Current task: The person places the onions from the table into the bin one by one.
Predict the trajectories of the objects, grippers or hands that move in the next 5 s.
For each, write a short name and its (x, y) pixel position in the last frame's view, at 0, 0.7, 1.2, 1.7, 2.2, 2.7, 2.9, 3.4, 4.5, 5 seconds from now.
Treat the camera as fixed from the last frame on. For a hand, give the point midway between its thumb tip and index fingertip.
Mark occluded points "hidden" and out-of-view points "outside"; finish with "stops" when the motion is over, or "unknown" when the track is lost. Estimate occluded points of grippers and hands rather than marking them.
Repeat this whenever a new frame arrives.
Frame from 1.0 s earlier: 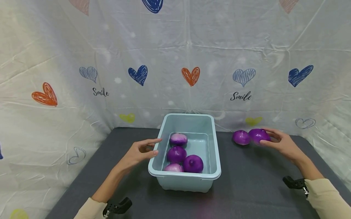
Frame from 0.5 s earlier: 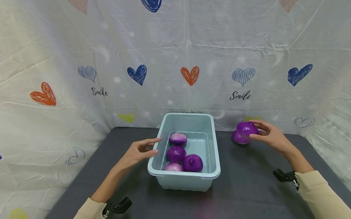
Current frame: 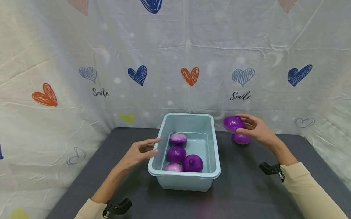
purple onion: (234, 125) (220, 119) (210, 120) (194, 148) stops
right hand: (224, 122) (211, 118) (200, 118) (204, 118) (219, 120) (232, 125) (235, 129) (230, 134) (234, 135) (236, 136)

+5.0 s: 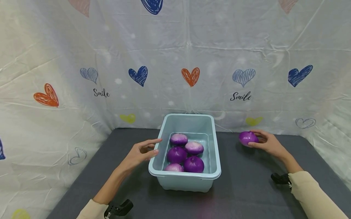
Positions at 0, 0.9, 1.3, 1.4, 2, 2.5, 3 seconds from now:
purple onion: (248, 139) (247, 139) (243, 136) (242, 134) (234, 128) (225, 123) (214, 121)
right hand: (237, 136) (235, 136) (232, 133) (231, 132) (223, 126) (215, 121) (204, 119)

